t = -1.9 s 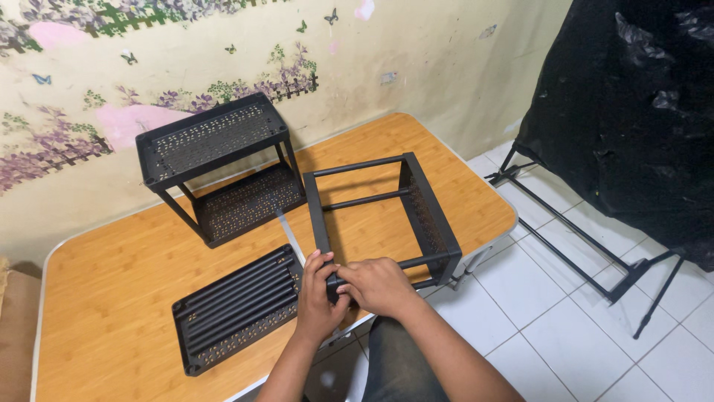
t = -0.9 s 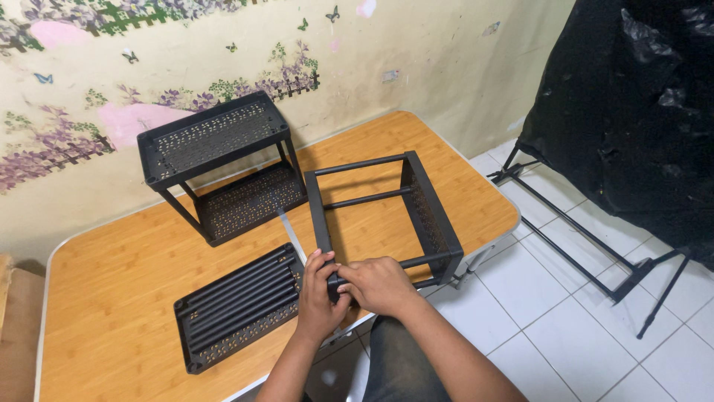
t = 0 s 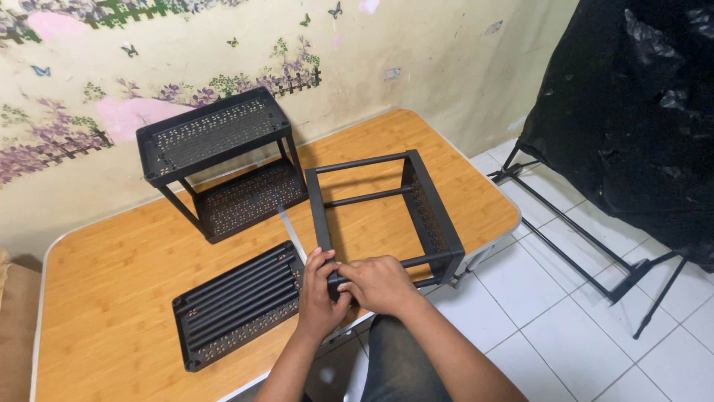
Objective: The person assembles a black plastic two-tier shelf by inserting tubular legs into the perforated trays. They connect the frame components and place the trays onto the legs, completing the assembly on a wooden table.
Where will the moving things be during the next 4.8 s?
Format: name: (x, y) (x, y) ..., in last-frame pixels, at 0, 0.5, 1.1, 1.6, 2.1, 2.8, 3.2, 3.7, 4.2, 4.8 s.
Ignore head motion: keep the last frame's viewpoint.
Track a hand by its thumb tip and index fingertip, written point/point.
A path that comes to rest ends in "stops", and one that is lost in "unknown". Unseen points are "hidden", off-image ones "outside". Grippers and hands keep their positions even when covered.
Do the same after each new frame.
black perforated plastic tray: (320, 227) (319, 227) (320, 227) (320, 226) (319, 227) (320, 233) (321, 231) (318, 231) (324, 246) (319, 232)
black perforated tray with four tubular legs: (426, 216) (427, 215) (428, 216) (428, 216) (429, 216) (426, 217) (427, 214) (441, 224) (457, 226) (446, 220)
left hand: (347, 286)/(336, 264) (343, 287)/(332, 265) (344, 286)/(334, 266) (342, 286)/(332, 264) (345, 284)/(333, 265) (345, 292)/(321, 266) (347, 294)/(334, 289) (336, 283)/(312, 264) (348, 289)/(307, 237) (344, 258)/(320, 220)
right hand: (341, 290)/(342, 271) (338, 289)/(347, 275) (341, 291)/(345, 276) (340, 289)/(343, 272) (346, 289)/(349, 274) (441, 263)/(468, 227) (434, 275)/(456, 259) (447, 269)/(474, 245) (478, 253)/(505, 222) (459, 216)/(454, 207)

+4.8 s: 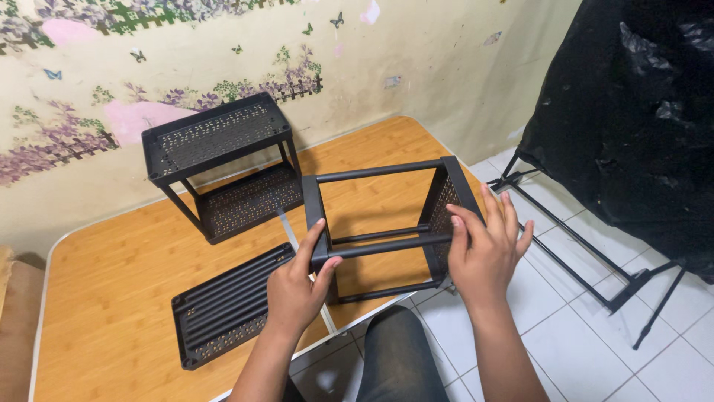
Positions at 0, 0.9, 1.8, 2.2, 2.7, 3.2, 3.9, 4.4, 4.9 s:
black perforated plastic tray: (318, 232) (319, 230) (319, 232) (306, 235) (293, 237) (275, 234) (242, 251) (236, 262) (229, 283)
black perforated tray with four tubular legs: (444, 223) (443, 218) (445, 216) (448, 214) (450, 215) (448, 208) stops
left hand: (343, 259)/(320, 220) (339, 255)/(314, 211) (333, 251)/(308, 210) (313, 248)/(279, 215) (289, 258)/(252, 231) (277, 267)/(232, 251) (291, 303)/(297, 282) (223, 310)/(208, 291) (148, 334)/(105, 320)
right hand: (457, 219)/(452, 209) (333, 255)/(325, 228) (341, 251)/(326, 229) (343, 250)/(330, 228) (347, 253)/(333, 229) (291, 320)/(286, 279) (307, 264)/(291, 257) (316, 262)/(298, 255) (307, 263)/(290, 254)

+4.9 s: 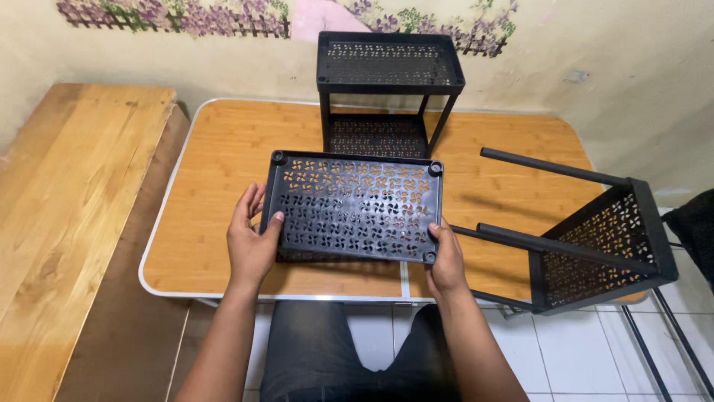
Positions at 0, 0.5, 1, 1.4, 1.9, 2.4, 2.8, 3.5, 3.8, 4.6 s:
black perforated plastic tray: (354, 207) (345, 216) (343, 216) (342, 216) (342, 215) (341, 218) (341, 216) (343, 216) (346, 223) (346, 223)
left hand: (279, 215)/(253, 186) (294, 235)/(274, 207) (295, 234)/(277, 208) (296, 234)/(277, 209) (293, 234)/(277, 209) (293, 234)/(277, 209) (290, 236)/(278, 208) (298, 233)/(276, 209) (310, 227)/(287, 195) (510, 236)/(521, 189)
right hand: (434, 227)/(419, 209) (412, 222)/(408, 218) (406, 219)/(402, 218) (405, 216)/(403, 214) (403, 215)/(406, 202) (401, 224)/(405, 206) (396, 225)/(405, 206) (413, 223)/(419, 207) (464, 237)/(471, 217) (617, 324)/(637, 296)

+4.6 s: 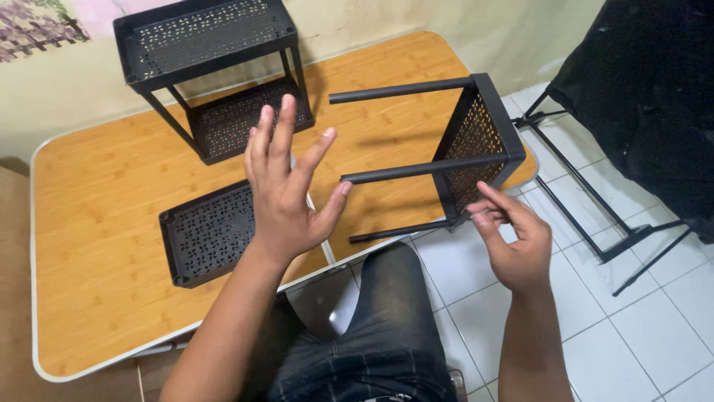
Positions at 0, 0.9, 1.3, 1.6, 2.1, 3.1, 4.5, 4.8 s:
black perforated tray with four tubular legs: (472, 151) (441, 154) stops
left hand: (349, 182)/(332, 133) (411, 182)/(441, 153) (407, 186)/(438, 156) (406, 182)/(436, 158) (415, 175)/(434, 161) (422, 179)/(454, 149) (446, 174)/(439, 155) (432, 175)/(453, 148)
right hand: (478, 215)/(484, 184) (468, 153)/(461, 152) (473, 153)/(458, 151) (473, 154)/(458, 151) (458, 155)/(455, 153) (476, 157)/(484, 128) (470, 160)/(471, 141) (475, 159)/(472, 142)

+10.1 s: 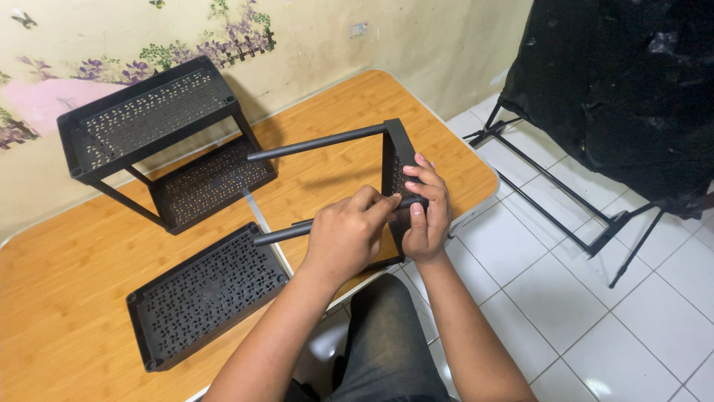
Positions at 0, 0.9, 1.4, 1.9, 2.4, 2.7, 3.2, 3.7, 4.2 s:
left hand: (383, 219)/(395, 202) (378, 217)/(390, 199) (384, 225)/(389, 196) (366, 223)/(366, 210) (366, 221)/(365, 213) (366, 220)/(365, 212) (368, 220)/(368, 213) (370, 218)/(370, 213) (363, 221)/(361, 214)

